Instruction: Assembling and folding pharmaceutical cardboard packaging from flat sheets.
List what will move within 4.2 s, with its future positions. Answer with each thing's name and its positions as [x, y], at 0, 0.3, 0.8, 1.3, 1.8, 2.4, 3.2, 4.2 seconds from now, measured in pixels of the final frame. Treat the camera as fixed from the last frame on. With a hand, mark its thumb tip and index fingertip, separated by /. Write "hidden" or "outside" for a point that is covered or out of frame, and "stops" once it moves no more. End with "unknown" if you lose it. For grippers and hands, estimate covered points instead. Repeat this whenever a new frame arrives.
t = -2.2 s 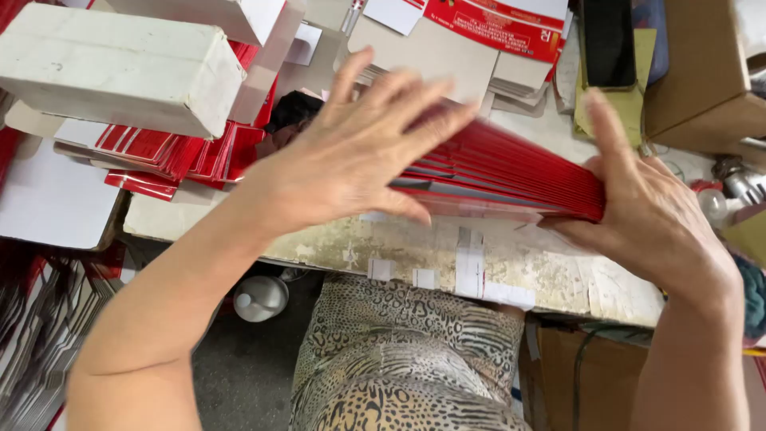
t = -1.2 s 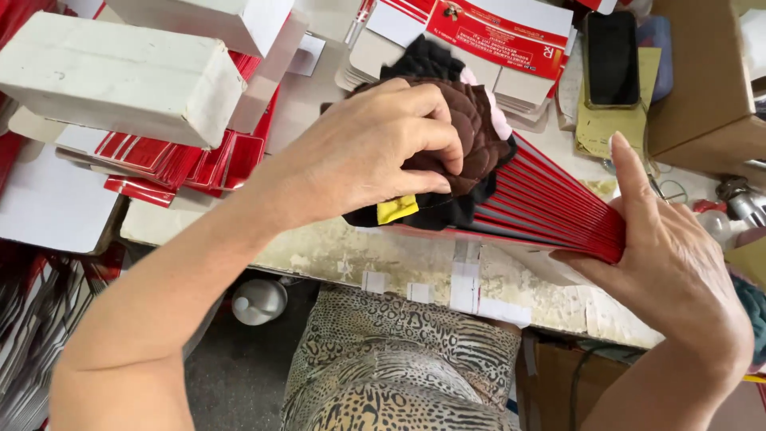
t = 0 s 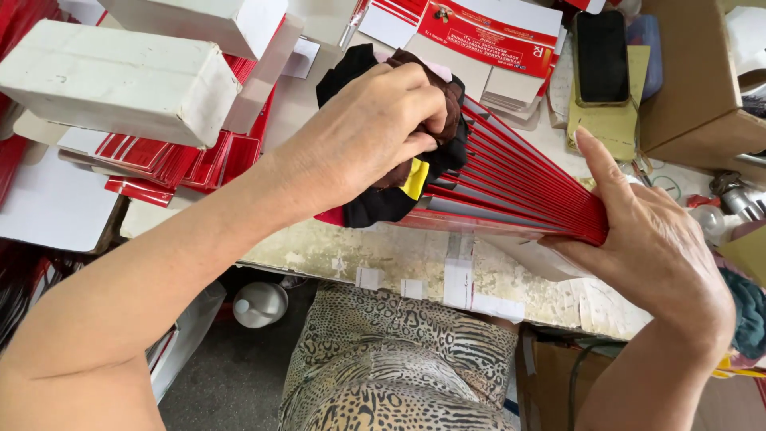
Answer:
stack of folded red cartons: [503, 186] [498, 186] [478, 179] [484, 193] [479, 168] [492, 173] [481, 171] [484, 194]
black, brown and pink cloth pad: [401, 138] [397, 141] [348, 117] [422, 137] [341, 118] [384, 172] [297, 150] [470, 110]
left hand: [434, 148]/[425, 128] [419, 148]/[427, 129] [345, 79]/[340, 67] [446, 130]/[442, 118] [337, 86]/[325, 64] [386, 189]/[380, 173] [268, 86]/[260, 85] [455, 124]/[452, 113]
right hand: [544, 243]/[591, 129] [544, 249]/[583, 134] [551, 250]/[602, 131] [546, 253]/[591, 135] [546, 241]/[602, 119] [546, 241]/[605, 121] [549, 246]/[612, 122] [545, 251]/[595, 132]

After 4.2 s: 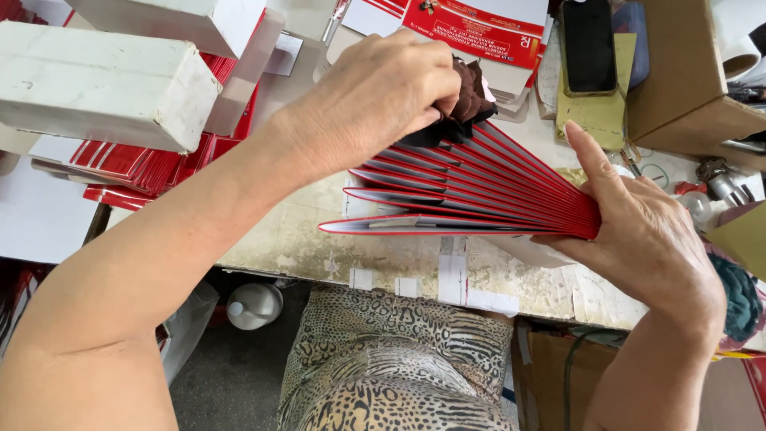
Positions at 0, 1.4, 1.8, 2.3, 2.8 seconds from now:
stack of folded red cartons: [473, 189] [458, 185] [451, 197] [455, 207] [465, 227]
black, brown and pink cloth pad: [455, 105] [310, 146] stops
left hand: [441, 120]/[436, 108] [353, 282]/[313, 222] [377, 294]/[310, 172] [378, 293]/[344, 196] [374, 251]/[354, 130]
right hand: [535, 244]/[580, 123] [531, 255]/[594, 123] [535, 260]/[604, 128] [537, 268]/[606, 137] [556, 306]/[602, 161]

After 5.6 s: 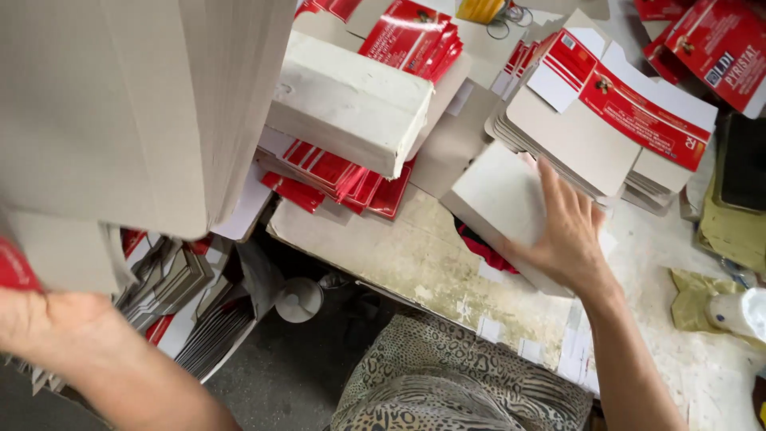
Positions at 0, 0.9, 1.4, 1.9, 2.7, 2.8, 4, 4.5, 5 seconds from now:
stack of folded red cartons: hidden [311, 62] [342, 79] [324, 106] [316, 96] [285, 89] [366, 114] stops
black, brown and pink cloth pad: [481, 248] [481, 248] [481, 248] [481, 248] [481, 248] [481, 248] [498, 181] [476, 183] [476, 183]
worn white block: [349, 102] [465, 47] hidden hidden [406, 32] stops
smooth white block: [515, 215] [493, 214] [493, 214] [493, 214] [449, 163] [393, 125] [269, 76] stops
flat red and white carton: [604, 114] [604, 114] [604, 114] [604, 114] [604, 114] [604, 114] [629, 131] [550, 295] [596, 383]
right hand: [501, 242]/[551, 156] outside unknown

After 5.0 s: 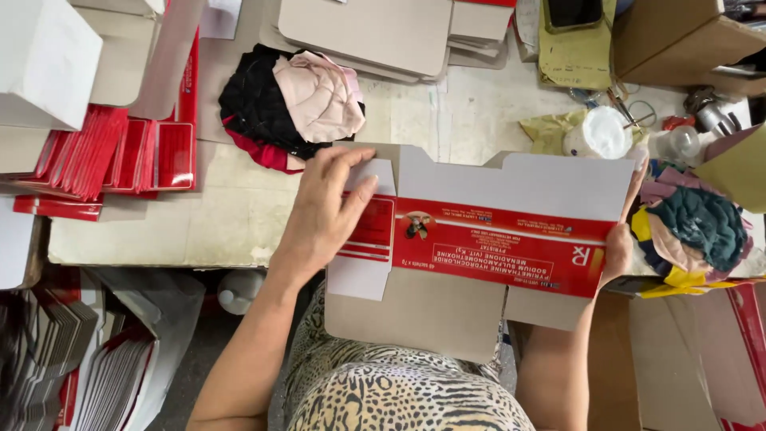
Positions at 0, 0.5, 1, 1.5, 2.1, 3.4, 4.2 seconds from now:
flat red and white carton: [467, 249] [375, 238] [387, 126] [412, 223] [434, 225] [417, 229] [414, 215]
left hand: [369, 181]/[361, 149] [266, 187]/[291, 178] [276, 95]/[244, 47] [340, 181]/[323, 133] [350, 198]/[338, 150] [384, 227]/[338, 176] [395, 144]/[420, 105]
right hand: [584, 214]/[628, 154] [447, 193]/[499, 138] [474, 93]/[540, 23] [467, 182]/[500, 140] [530, 180]/[552, 135] [452, 155]/[438, 136] [484, 186]/[542, 144]

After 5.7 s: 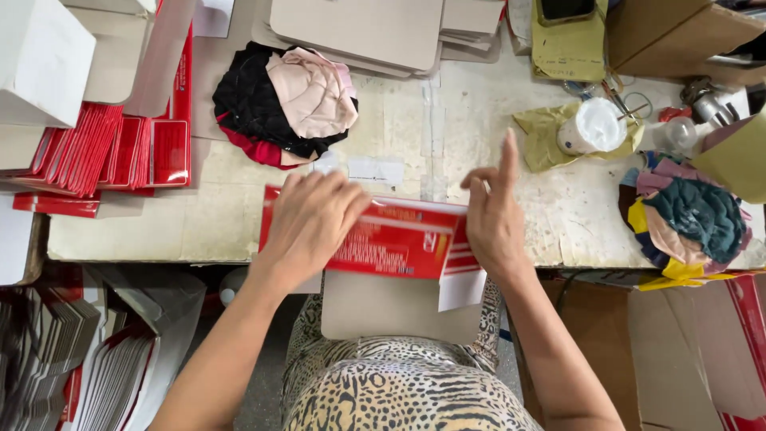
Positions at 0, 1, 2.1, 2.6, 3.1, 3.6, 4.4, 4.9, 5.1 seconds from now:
flat red and white carton: [383, 251] [368, 233] [270, 188] stops
flat red and white carton: [365, 30] outside [458, 218] [388, 213] [372, 221] [401, 233] [404, 233] [400, 229] [398, 229]
left hand: [367, 204]/[361, 198] [390, 207]/[387, 158] [308, 148]/[322, 120] [264, 135]/[314, 144] [308, 185]/[285, 128] [358, 225]/[319, 157] [358, 227]/[323, 162] [357, 223]/[313, 169] [355, 223]/[314, 179]
right hand: [476, 188]/[516, 138] [356, 17]/outside [566, 175]/[597, 134] [459, 192]/[513, 138] [437, 201]/[485, 144] [543, 168]/[559, 131] [543, 180]/[516, 172] [611, 163]/[601, 128] [614, 149]/[631, 97]

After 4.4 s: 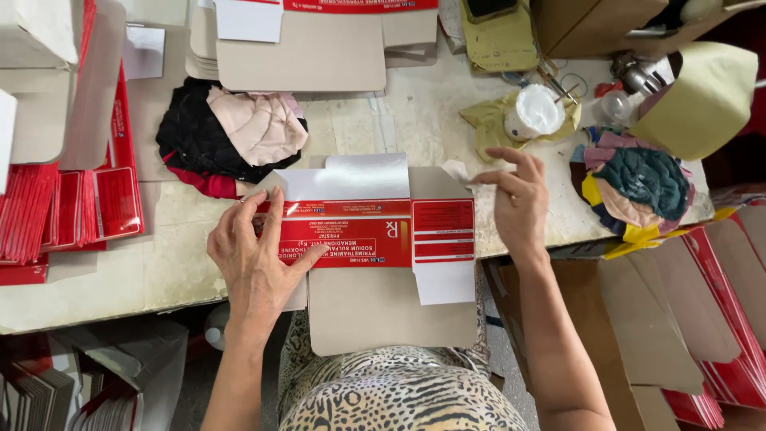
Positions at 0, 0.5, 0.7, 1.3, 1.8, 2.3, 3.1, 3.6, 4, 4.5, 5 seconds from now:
flat red and white carton: [371, 249] [367, 245] [364, 246] [355, 249] [343, 249] [363, 261] [375, 265] [377, 273] [358, 246] stops
flat red and white carton: [317, 34] [317, 34] [317, 34] [317, 34] [317, 34] [317, 34] [317, 34] [317, 34] [317, 34] outside outside
left hand: [324, 250]/[276, 193] [323, 247]/[268, 202] [321, 247]/[271, 211] [318, 242]/[265, 219] [316, 251]/[271, 209] [353, 165]/[363, 138] [394, 251]/[376, 249] [380, 245]/[365, 242] [330, 207]/[322, 182] [351, 212]/[324, 167] [350, 212]/[322, 165]
right hand: [498, 175]/[472, 171] [559, 150]/[544, 118] [558, 137]/[562, 87] [298, 180]/[266, 173] [378, 165]/[392, 111] [430, 208]/[477, 144] [359, 198]/[308, 125] [481, 161]/[488, 106] [414, 163]/[426, 116] [340, 95]/[311, 9] [341, 47]/[298, 2]

